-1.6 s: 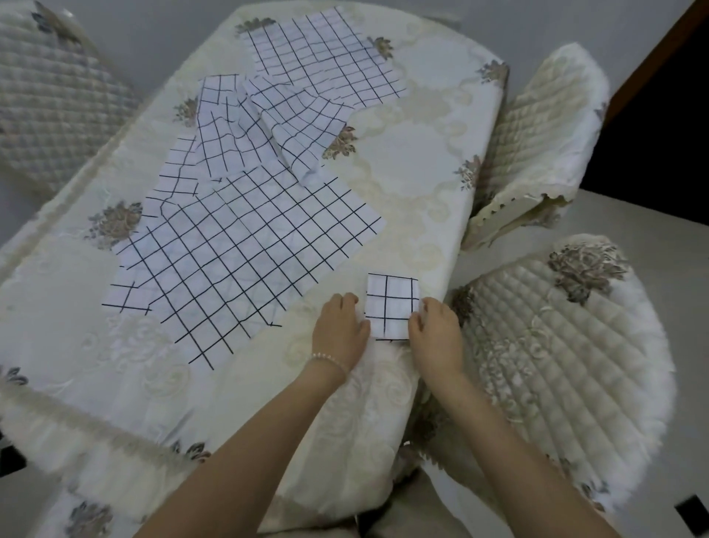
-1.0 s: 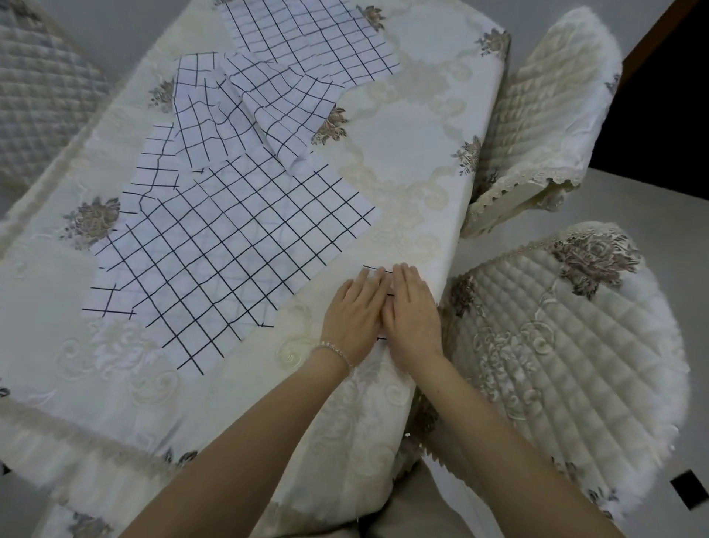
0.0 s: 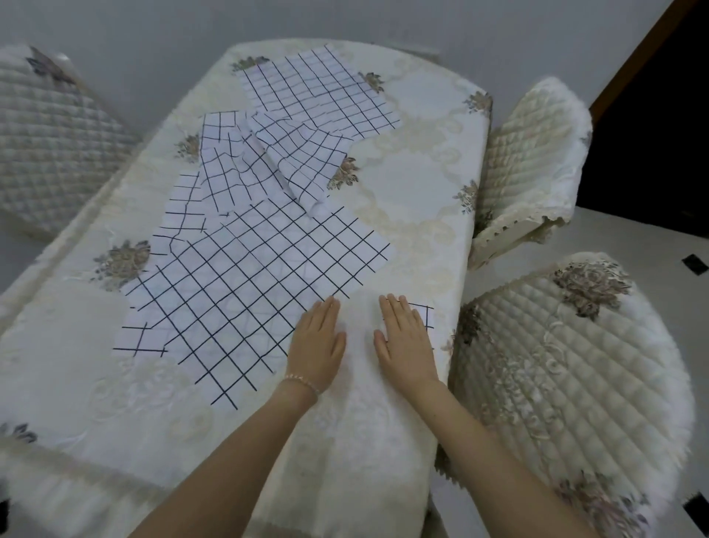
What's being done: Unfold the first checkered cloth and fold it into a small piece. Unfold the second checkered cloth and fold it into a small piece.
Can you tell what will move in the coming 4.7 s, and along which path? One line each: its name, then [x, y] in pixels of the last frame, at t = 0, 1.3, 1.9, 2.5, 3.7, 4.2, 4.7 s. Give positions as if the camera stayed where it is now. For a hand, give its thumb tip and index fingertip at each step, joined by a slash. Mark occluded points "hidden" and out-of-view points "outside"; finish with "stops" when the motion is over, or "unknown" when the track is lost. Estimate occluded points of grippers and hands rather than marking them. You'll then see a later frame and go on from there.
white checkered cloth: [255, 291] [230, 290] [177, 265] [168, 338] [249, 364] [256, 363] [256, 363]
left hand: [342, 328]/[334, 301] [161, 282]/[167, 284] outside/[24, 287] outside [186, 294]/[177, 267] [223, 277]/[223, 253] [218, 290]/[217, 262]
right hand: [379, 329]/[384, 297] [249, 313]/[233, 293] [176, 195]/[200, 233] [262, 228]/[283, 238] [298, 279]/[315, 259] [268, 278]/[276, 254] [263, 284]/[280, 260]

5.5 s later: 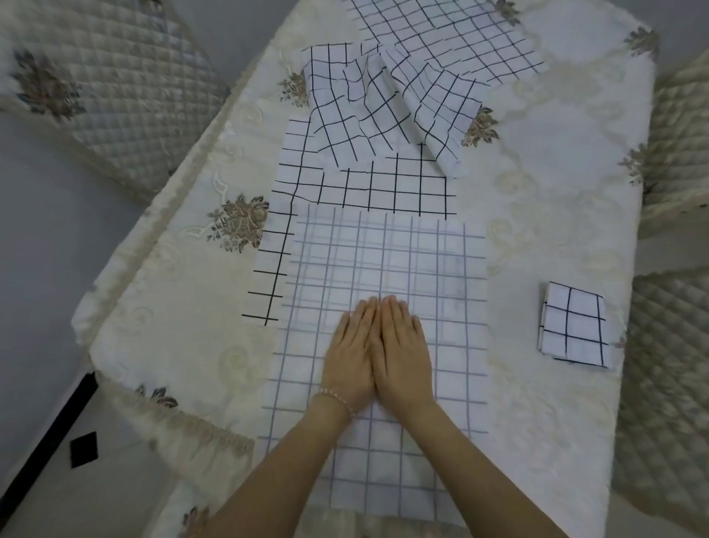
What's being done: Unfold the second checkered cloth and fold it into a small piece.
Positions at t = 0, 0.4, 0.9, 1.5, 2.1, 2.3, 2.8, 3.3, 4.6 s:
white checkered cloth: [380, 344] [380, 344] [380, 344] [376, 349] [381, 338] [387, 331] [389, 328] [385, 285] [379, 280]
left hand: [386, 342]/[380, 309] [298, 346]/[288, 313] [331, 411]/[321, 370] [375, 537]/[368, 512] [382, 461]/[370, 462] [367, 434]/[358, 420] [316, 346]/[287, 326] [302, 276]/[288, 289] [411, 277]/[405, 251]
right hand: [373, 335]/[384, 303] [457, 357]/[470, 322] [429, 422]/[439, 380] [453, 435]/[460, 387] [440, 509]/[427, 478] [474, 446]/[482, 461] [488, 335]/[492, 336] [461, 250]/[468, 251] [459, 239]/[476, 211]

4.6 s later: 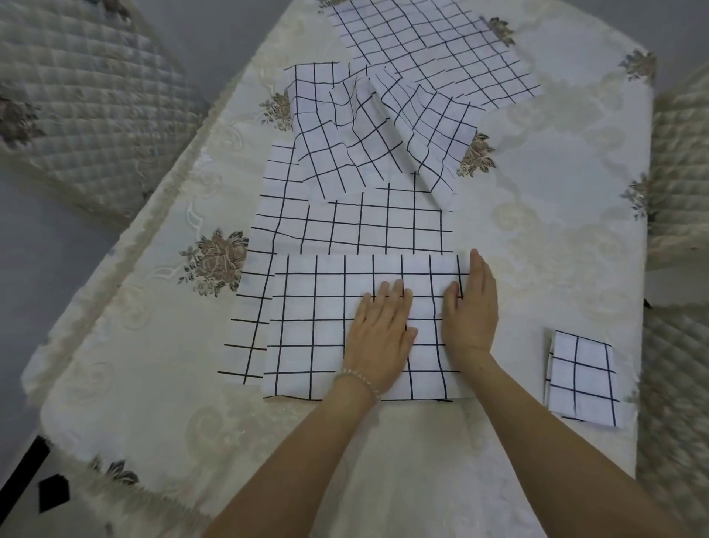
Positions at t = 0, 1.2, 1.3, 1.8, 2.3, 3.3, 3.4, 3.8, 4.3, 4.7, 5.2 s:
white checkered cloth: [368, 326] [368, 326] [368, 326] [368, 326] [368, 326] [371, 323] [371, 325] [376, 336] [390, 400] [443, 436] [464, 407]
left hand: [408, 325]/[401, 294] [300, 329]/[291, 293] [300, 329]/[291, 292] [301, 330]/[293, 292] [418, 358]/[410, 319] [291, 387]/[257, 387] [289, 389]/[270, 387] [286, 393]/[266, 393] [283, 475]/[262, 468] [408, 477]/[409, 463] [484, 481]/[478, 445]
right hand: [459, 281]/[477, 251] [448, 327]/[465, 296] [451, 326]/[471, 296] [392, 341]/[406, 305] [445, 348]/[462, 313] [445, 349]/[462, 312] [445, 349]/[462, 312] [450, 356]/[465, 318] [464, 430]/[479, 387] [489, 421]/[478, 397] [513, 424]/[512, 423]

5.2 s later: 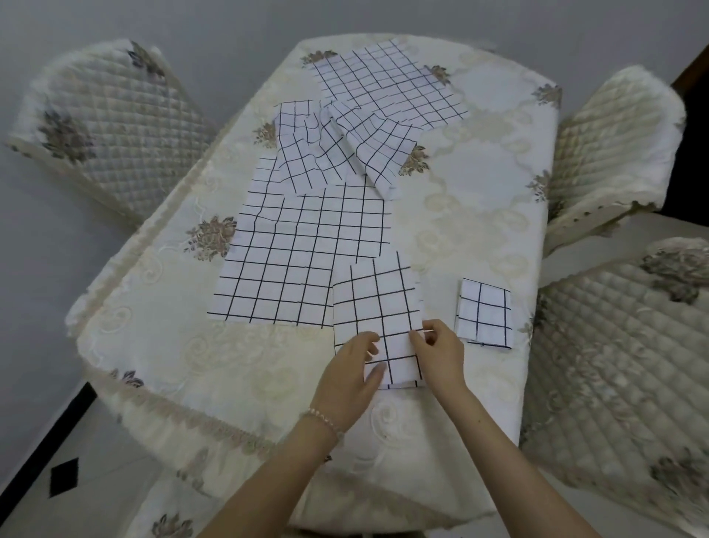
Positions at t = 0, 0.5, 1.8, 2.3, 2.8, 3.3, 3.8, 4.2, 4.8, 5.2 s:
white checkered cloth: [378, 319] [379, 329] [379, 328] [379, 328] [380, 327] [379, 324] [384, 355] [383, 362] [388, 360] [387, 356]
left hand: [382, 360]/[380, 336] [341, 371]/[342, 345] [366, 301]/[359, 277] [345, 278]/[341, 263] [335, 271]/[335, 264] [347, 276]/[346, 273] [347, 330]/[346, 330] [329, 373]/[346, 373] [362, 358]/[361, 335] [367, 366]/[356, 328]
right hand: [414, 332]/[413, 331] [422, 347]/[425, 340] [399, 328]/[407, 301] [398, 328]/[407, 300] [398, 329]/[407, 301] [396, 325]/[405, 298] [425, 318]/[420, 298] [430, 373]/[424, 371] [419, 386]/[420, 378] [348, 354]/[350, 323]

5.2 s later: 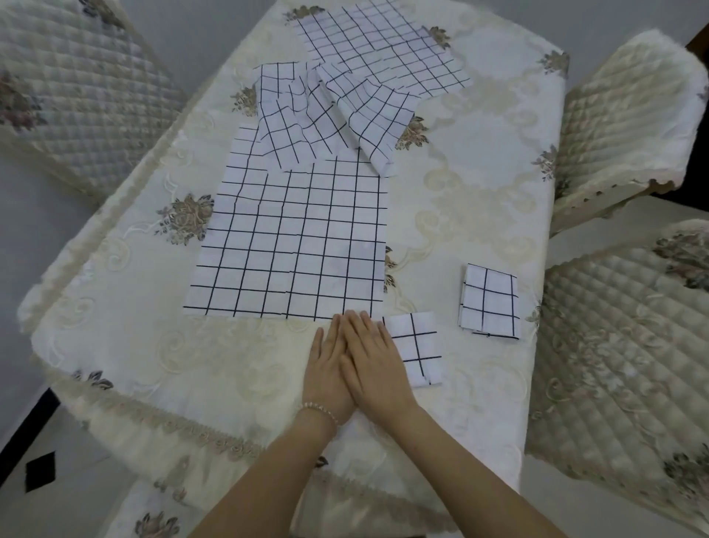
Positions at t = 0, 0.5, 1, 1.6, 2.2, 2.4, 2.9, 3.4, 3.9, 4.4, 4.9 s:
white checkered cloth: [390, 351] [390, 351] [387, 369] [378, 355] [394, 366] [393, 368] [391, 350] [397, 351] [401, 378] [400, 353] [397, 355]
left hand: [364, 361]/[352, 319] [360, 355]/[350, 322] [351, 335]/[353, 331] [345, 376]/[346, 371] [350, 390]/[355, 357] [355, 386]/[362, 363] [357, 361]/[356, 380] [354, 373]/[354, 370] [363, 392]/[364, 366] [367, 365]/[366, 366] [366, 357]/[359, 370]
right hand: [344, 350]/[346, 314] [409, 343]/[414, 310] [418, 344]/[417, 306] [409, 393]/[401, 355] [427, 395]/[413, 375] [428, 395]/[414, 375] [422, 364]/[425, 370] [418, 372]/[429, 345] [431, 395]/[418, 375] [421, 365]/[432, 375] [424, 359]/[435, 380]

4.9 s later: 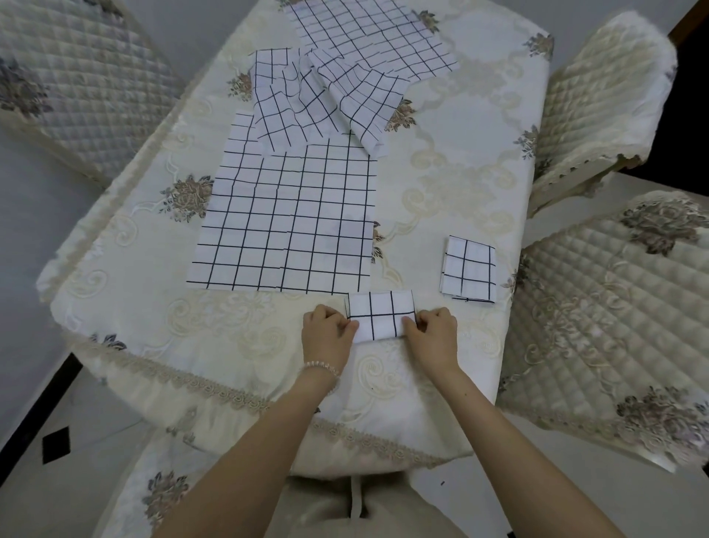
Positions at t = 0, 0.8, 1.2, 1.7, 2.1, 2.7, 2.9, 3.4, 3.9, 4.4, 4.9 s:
white checkered cloth: [381, 315] [380, 317] [380, 319] [382, 316] [375, 318] [373, 327] [380, 335] [403, 309] [478, 261] [477, 267] [469, 271]
white checkered cloth: [291, 196] [291, 196] [291, 196] [298, 199] [313, 205] stops
left hand: [354, 319]/[348, 331] [348, 335]/[358, 312] [356, 338]/[353, 312] [356, 340]/[351, 311] [358, 338]/[351, 314] [358, 340]/[345, 311] [361, 331]/[355, 327] [391, 314]/[381, 315] [449, 279]/[445, 269] [463, 275]/[464, 247] [464, 278]/[459, 258]
right hand: [407, 320]/[416, 337] [402, 321]/[421, 315] [404, 319]/[420, 314] [355, 318]/[362, 287] [386, 309]/[393, 278] [425, 318]/[419, 334] [422, 324]/[420, 336] [418, 329]/[415, 324] [497, 279]/[497, 273] [495, 263]/[504, 244] [474, 270]/[483, 249]

